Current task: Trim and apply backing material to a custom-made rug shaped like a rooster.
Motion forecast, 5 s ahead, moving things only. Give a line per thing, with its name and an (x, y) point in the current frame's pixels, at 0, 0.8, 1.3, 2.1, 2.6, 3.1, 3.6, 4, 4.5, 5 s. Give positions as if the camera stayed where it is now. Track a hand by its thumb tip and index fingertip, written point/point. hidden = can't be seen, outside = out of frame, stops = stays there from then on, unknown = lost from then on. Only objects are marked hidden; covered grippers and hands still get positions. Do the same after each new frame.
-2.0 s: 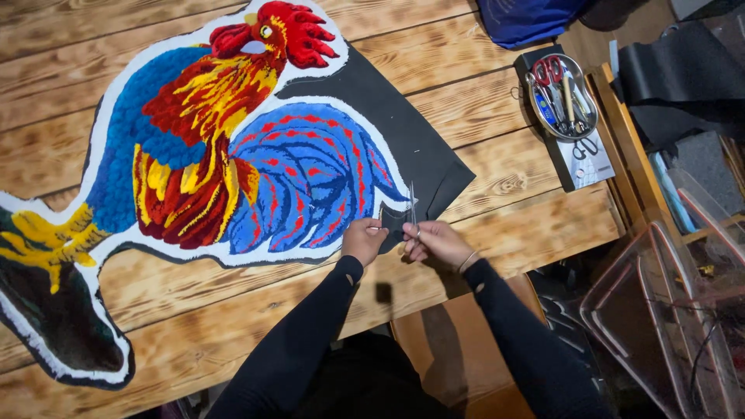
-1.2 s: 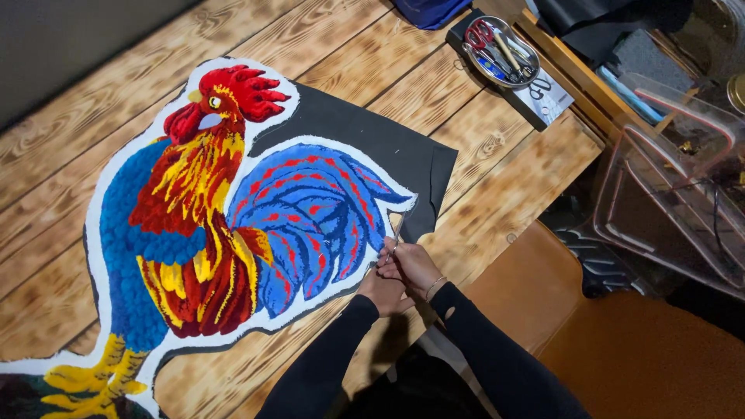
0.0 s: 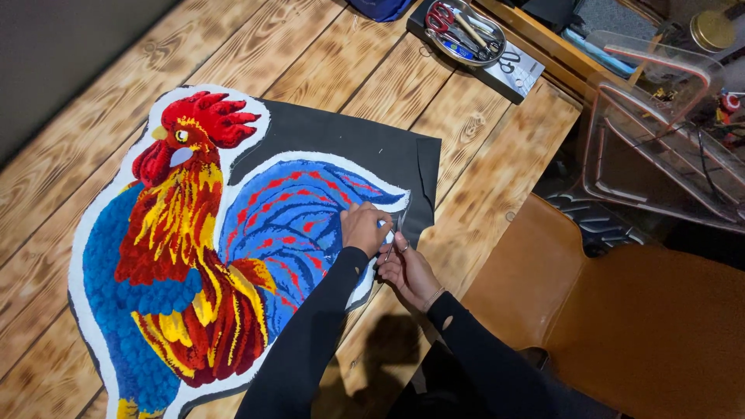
metal scissors: (393, 236) (380, 245) (376, 236) (375, 233) (385, 231) (399, 232) (411, 227) (422, 222) (430, 206) (439, 201)
left hand: (390, 224)/(388, 222) (374, 215)/(385, 194) (375, 207)/(383, 190) (373, 201)/(383, 189) (373, 199)/(382, 187) (374, 197)/(382, 186) (375, 197)/(382, 187) (376, 196)/(381, 185) (397, 218)/(401, 194) (411, 225)/(403, 190)
right hand: (403, 235)/(384, 251) (381, 244)/(365, 258) (368, 240)/(355, 249) (369, 227)/(355, 241) (377, 232)/(366, 246) (392, 239)/(387, 253) (406, 235)/(404, 248) (421, 232)/(428, 246) (440, 217)/(450, 229) (450, 210)/(457, 223)

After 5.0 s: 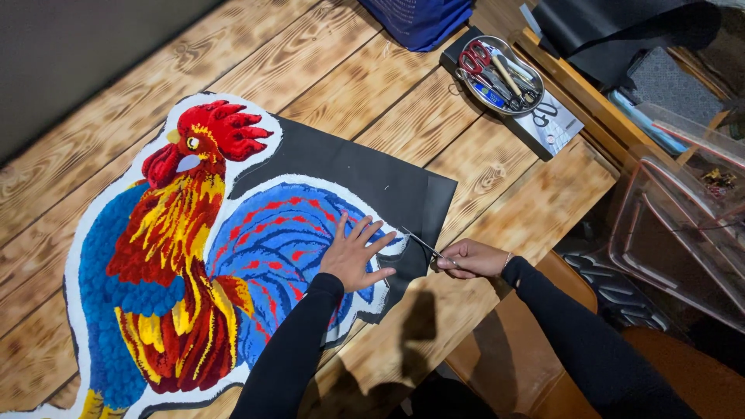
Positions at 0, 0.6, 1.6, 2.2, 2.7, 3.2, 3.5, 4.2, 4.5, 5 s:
metal scissors: (431, 249) (433, 240) (415, 244) (407, 244) (405, 243) (404, 245) (404, 244) (397, 236) (394, 231) (391, 225)
left hand: (394, 271)/(394, 232) (396, 277)/(391, 232) (394, 276)/(379, 226) (394, 276)/(380, 228) (394, 275)/(376, 224) (393, 271)/(367, 217) (381, 260)/(359, 213) stops
right hand: (440, 262)/(445, 276) (445, 250)/(453, 261) (423, 256)/(436, 268) (412, 256)/(430, 266) (406, 255)/(420, 266) (401, 253)/(416, 264) (401, 254)/(417, 262) (396, 249)/(409, 247) (392, 241)/(407, 238) (390, 234)/(403, 232)

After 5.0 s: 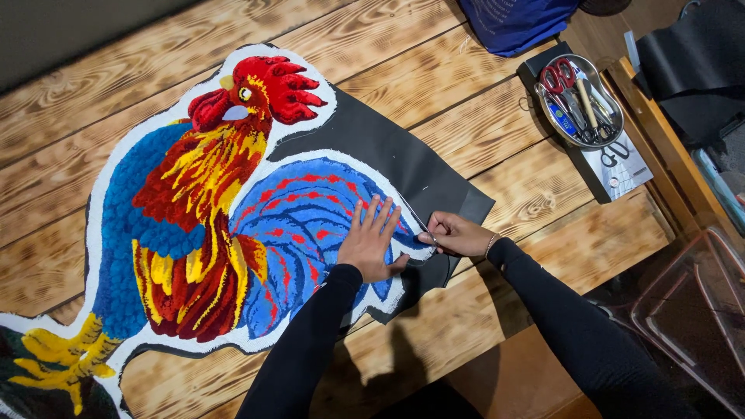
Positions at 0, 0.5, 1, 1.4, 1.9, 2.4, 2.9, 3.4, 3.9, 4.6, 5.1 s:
metal scissors: (424, 228) (427, 223) (424, 214) (421, 206) (417, 199) (414, 195) (411, 190) (408, 184) (403, 178) (395, 164) (390, 161)
left hand: (407, 257)/(396, 206) (414, 256)/(398, 205) (400, 212)/(389, 181) (399, 211)/(387, 183) (398, 210)/(386, 183) (397, 212)/(384, 185) (399, 210)/(370, 174) (400, 210)/(370, 173) (398, 208)/(370, 171) (398, 204)/(369, 166) (397, 204)/(367, 165)
right hand: (421, 237)/(434, 238) (426, 234)/(437, 236) (424, 227)/(435, 228) (421, 218)/(433, 219) (418, 212)/(429, 212) (416, 206)/(426, 205) (414, 203)/(424, 200) (412, 195)/(422, 193) (406, 189)/(416, 186) (400, 172)/(410, 169) (396, 169)/(405, 166)

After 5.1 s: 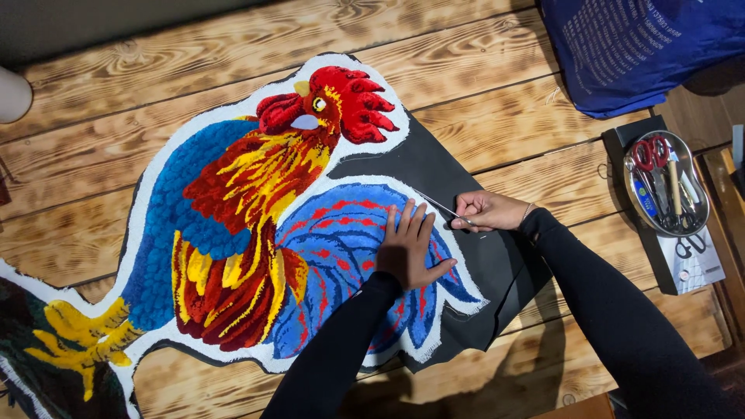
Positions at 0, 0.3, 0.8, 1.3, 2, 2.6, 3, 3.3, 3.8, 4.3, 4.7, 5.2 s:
metal scissors: (451, 212) (444, 209) (440, 208) (436, 203) (426, 187) (422, 173) (413, 168) (406, 167) (396, 163) (390, 161) (383, 161) (376, 159)
left hand: (453, 261)/(428, 213) (427, 224)/(396, 192) (412, 221)/(392, 189) (414, 221)/(391, 189) (414, 218)/(392, 187) stops
right hand: (456, 222)/(466, 220) (451, 219)/(460, 220) (445, 218)/(453, 216) (441, 214)/(450, 212) (434, 198)/(444, 194) (433, 183)/(441, 179) (425, 177)/(434, 175) (419, 177)/(429, 173) (409, 172)/(417, 169) (404, 169)/(410, 166) (397, 168)/(403, 164) (388, 167)/(394, 163)

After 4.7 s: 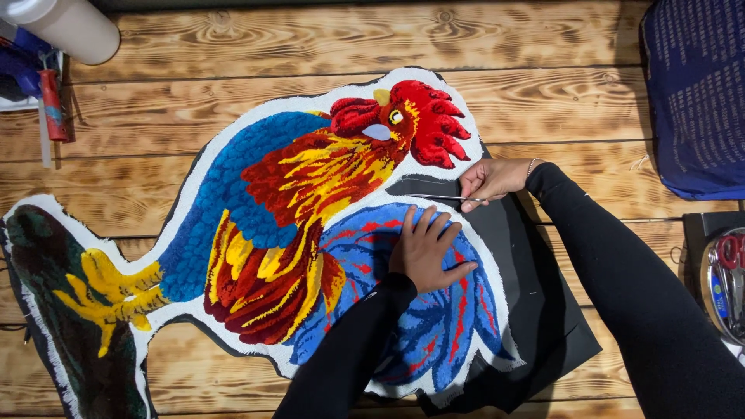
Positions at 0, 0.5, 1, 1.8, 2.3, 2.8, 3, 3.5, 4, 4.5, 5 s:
metal scissors: (452, 198) (445, 196) (439, 206) (417, 213) (401, 222) (382, 223) (373, 225) (365, 225) (358, 221) (360, 218) (354, 210)
left hand: (473, 265)/(457, 223) (474, 266)/(457, 224) (473, 270)/(456, 227) (375, 211)/(372, 196) (368, 218)/(367, 188) (364, 216)/(365, 184) (359, 214)/(361, 180) (348, 206)/(351, 177) (342, 199)/(345, 175) (330, 191)/(334, 172) (313, 183)/(320, 167)
right hand: (465, 210)/(471, 205) (456, 206)/(463, 203) (446, 218)/(456, 216) (422, 227)/(437, 230) (403, 236)/(417, 240) (379, 237)/(392, 247) (367, 234)/(375, 250) (356, 230)/(360, 244) (354, 219)/(347, 240) (356, 216)/(347, 236) (350, 210)/(341, 230)

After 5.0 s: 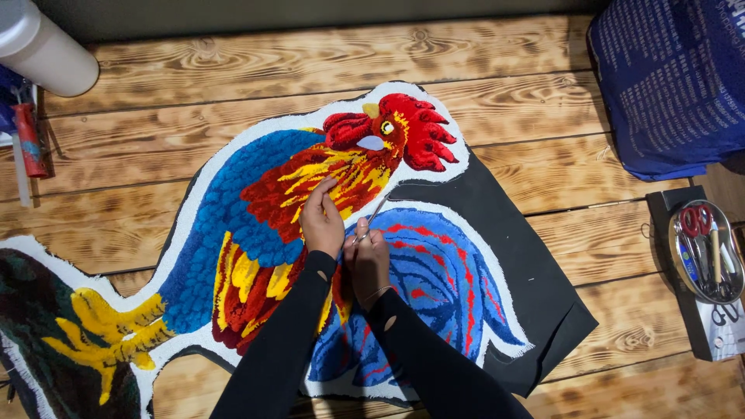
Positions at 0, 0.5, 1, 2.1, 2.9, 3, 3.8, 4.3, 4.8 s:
metal scissors: (370, 220) (369, 218) (370, 217) (367, 202) (366, 194) (366, 193) (375, 184) (381, 177) (385, 178)
left hand: (327, 196)/(332, 181) (327, 200)/(315, 175) (325, 199)/(315, 175) (319, 196)/(313, 174) stops
right hand: (367, 220)/(358, 240) (363, 214)/(356, 232) (364, 213)/(357, 229) (364, 197)/(355, 210) (362, 187)/(353, 196) (360, 186)/(352, 196) (369, 177)/(358, 185) (378, 167)/(359, 178) (381, 167)/(362, 177)

